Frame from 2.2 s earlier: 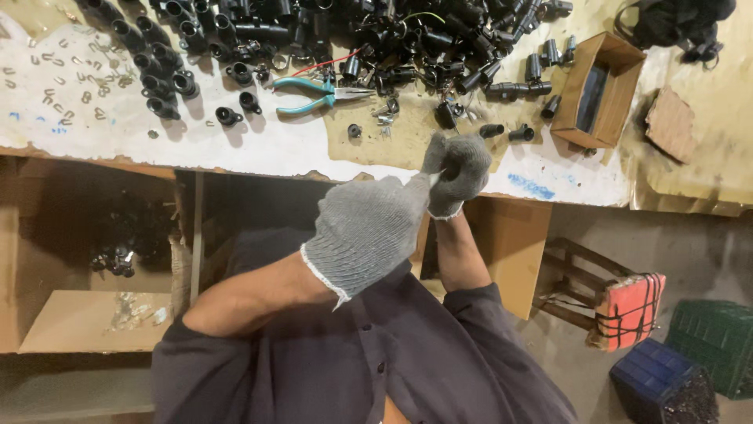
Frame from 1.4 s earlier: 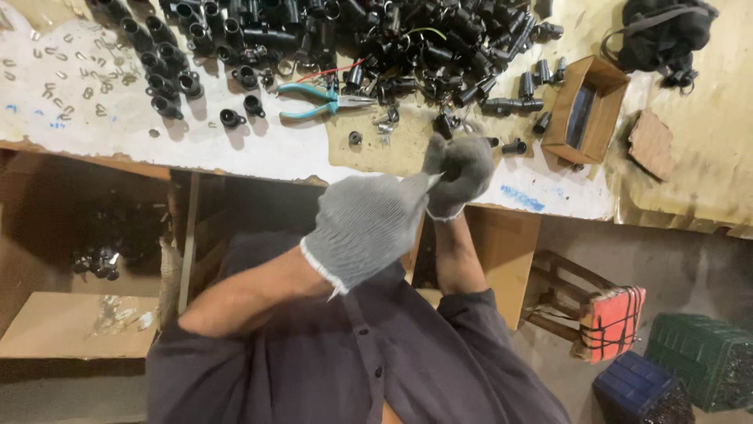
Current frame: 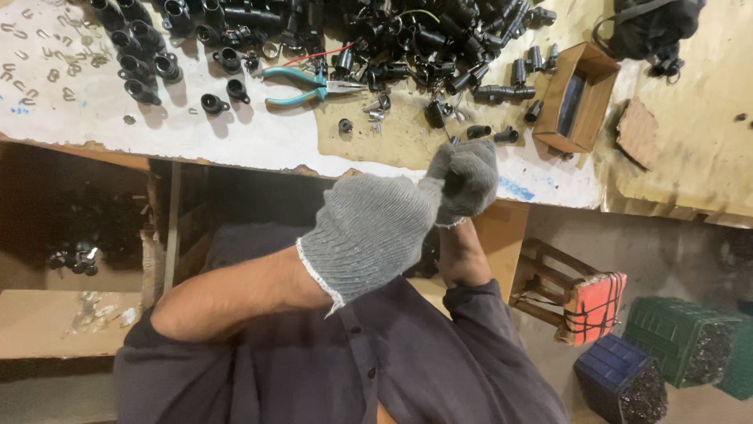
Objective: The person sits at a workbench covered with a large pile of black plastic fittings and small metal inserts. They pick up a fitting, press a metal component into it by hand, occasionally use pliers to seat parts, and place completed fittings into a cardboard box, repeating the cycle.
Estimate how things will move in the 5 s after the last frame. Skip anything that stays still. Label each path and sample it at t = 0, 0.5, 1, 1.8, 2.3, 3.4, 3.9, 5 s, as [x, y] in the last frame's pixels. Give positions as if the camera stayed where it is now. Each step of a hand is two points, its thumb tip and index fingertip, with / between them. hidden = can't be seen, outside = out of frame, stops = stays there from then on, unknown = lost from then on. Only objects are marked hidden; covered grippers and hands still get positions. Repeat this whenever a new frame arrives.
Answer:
silver metal screwdriver: hidden hidden hidden hidden hidden [416, 151] [415, 161] [423, 180]
black plastic fitting: [454, 183] [444, 157] [434, 133] [432, 132] [407, 137] [430, 155] [426, 164] [434, 174]
left hand: [414, 221]/[420, 194] [435, 187]/[420, 181] [412, 170]/[419, 146] [405, 176]/[413, 148] [385, 163]/[387, 151] [408, 190]/[411, 155] [398, 203]/[405, 163] [407, 221]/[414, 170]
right hand: [441, 151]/[455, 166] [431, 114]/[439, 130] [429, 107]/[436, 115] [400, 101]/[428, 104] [371, 127]/[407, 102] [412, 151]/[423, 140] [403, 157]/[418, 150] [411, 156]/[426, 161]

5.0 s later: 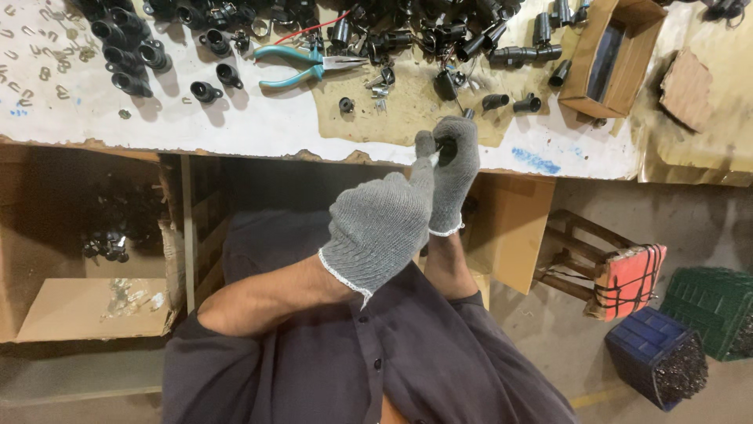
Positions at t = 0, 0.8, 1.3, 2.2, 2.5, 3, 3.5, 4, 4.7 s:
silver metal screwdriver: [432, 159] [446, 161] hidden hidden hidden [379, 135] [326, 133] [326, 132] [353, 126]
black plastic fitting: [446, 151] [459, 155] [450, 150] [447, 151] [435, 139] [416, 119] [414, 77] [404, 96] [391, 117]
left hand: [417, 204]/[422, 150] [432, 190]/[426, 173] [433, 189]/[431, 160] [429, 187]/[425, 174] [420, 191]/[416, 177] [382, 137]/[382, 131] [314, 155]/[306, 126] [316, 154]/[306, 128] [341, 148]/[336, 121]
right hand: [421, 133]/[437, 137] [435, 184]/[449, 169] [422, 130]/[439, 141] [445, 151]/[441, 148] [435, 153]/[432, 151] [402, 125]/[405, 102] [392, 69]/[404, 62] [380, 63]/[393, 88] [367, 88]/[385, 107]

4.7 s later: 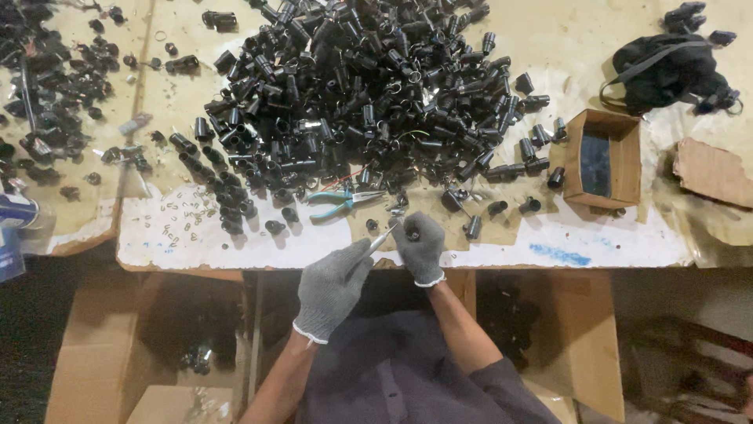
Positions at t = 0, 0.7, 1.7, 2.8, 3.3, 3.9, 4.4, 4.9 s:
silver metal screwdriver: [378, 243] [378, 249] [397, 247] hidden hidden [403, 259] [404, 256] hidden
black plastic fitting: [413, 233] [422, 237] [422, 238] [418, 251] [415, 254] [418, 259] [419, 258] [427, 258]
left hand: [369, 260]/[364, 240] [367, 267]/[364, 246] [389, 263]/[387, 246] [397, 268]/[397, 259] [410, 285]/[415, 273] [396, 271]/[393, 266] [392, 273]/[393, 267] [408, 270]/[406, 269]
right hand: [392, 215]/[408, 226] [400, 221]/[418, 236] [406, 223]/[418, 231] [400, 238]/[415, 244] [400, 241]/[412, 250] stops

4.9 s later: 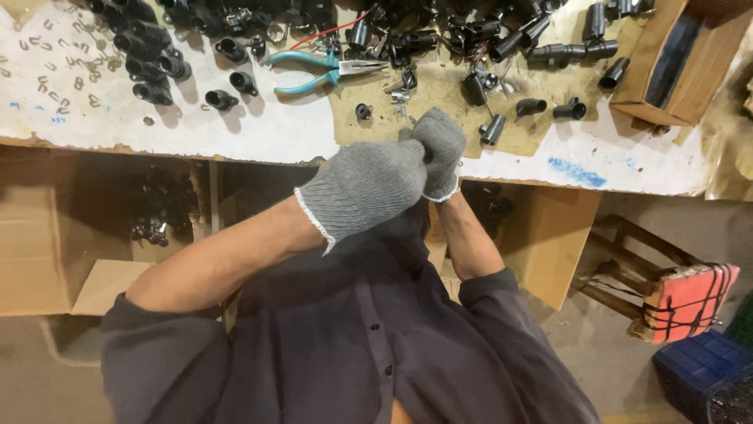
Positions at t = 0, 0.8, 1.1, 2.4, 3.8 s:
black plastic fitting: [426, 153] hidden hidden [432, 139] [445, 127]
left hand: [406, 173]/[404, 171] [413, 166]/[413, 160] [422, 175]/[420, 170] [443, 191]/[444, 180] [421, 161]/[423, 152]
right hand: [398, 131]/[414, 144] [408, 131]/[423, 139] [410, 123]/[422, 143] [414, 117]/[425, 132] [423, 94]/[441, 107]

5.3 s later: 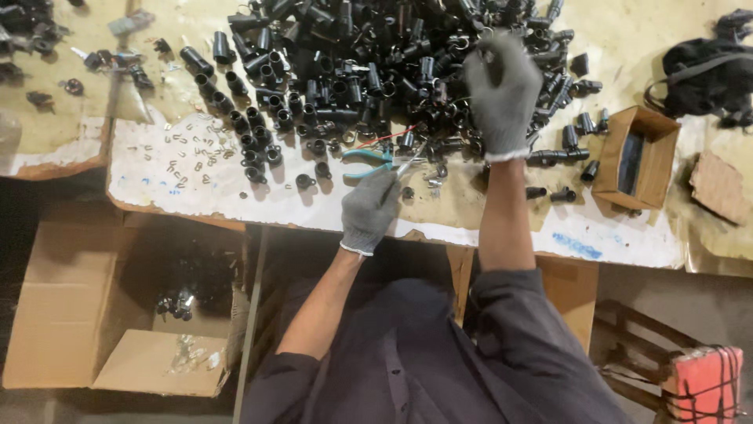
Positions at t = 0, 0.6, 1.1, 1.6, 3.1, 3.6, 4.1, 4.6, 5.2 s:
silver metal screwdriver: [404, 168] [408, 165] [400, 172] [395, 176] [398, 174] [399, 172] [376, 174] stops
black plastic fitting: [491, 65] [491, 113] [480, 203] hidden hidden hidden hidden hidden hidden
black plastic fitting: hidden hidden hidden hidden [474, 214] [466, 221] [444, 245] [420, 270] hidden
left hand: [398, 182]/[394, 171] [398, 183]/[394, 172] [392, 187]/[390, 174] [388, 189]/[385, 179] [389, 184]/[384, 174] [392, 182]/[393, 170] [433, 254]/[438, 233] [419, 279]/[426, 255] [420, 263]/[420, 254]
right hand: [474, 47]/[480, 32] [457, 116]/[480, 96] [488, 214]/[467, 194] [511, 266]/[504, 268] [461, 194]/[472, 204] [446, 204]/[453, 213] [444, 224]/[434, 223] [443, 274]/[425, 265] [436, 267]/[415, 253]

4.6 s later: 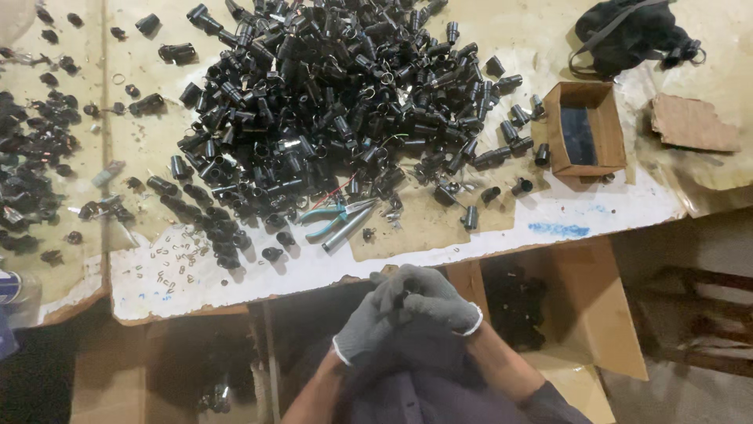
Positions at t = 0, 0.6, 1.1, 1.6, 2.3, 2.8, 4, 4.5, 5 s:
left hand: [410, 310]/[412, 284] [408, 293]/[407, 285] [410, 283]/[400, 276] [425, 301]/[415, 299] [373, 268]/[370, 254] [410, 282]/[415, 268] [421, 286]/[410, 291] [423, 279]/[423, 267] [422, 304]/[428, 287]
right hand: [408, 301]/[395, 297] [399, 296]/[385, 287] [402, 277]/[392, 271] [438, 255]/[424, 265] [400, 256]/[399, 266] [405, 258]/[405, 257] [411, 259]/[410, 254] [415, 259]/[414, 251] [419, 297]/[402, 290]

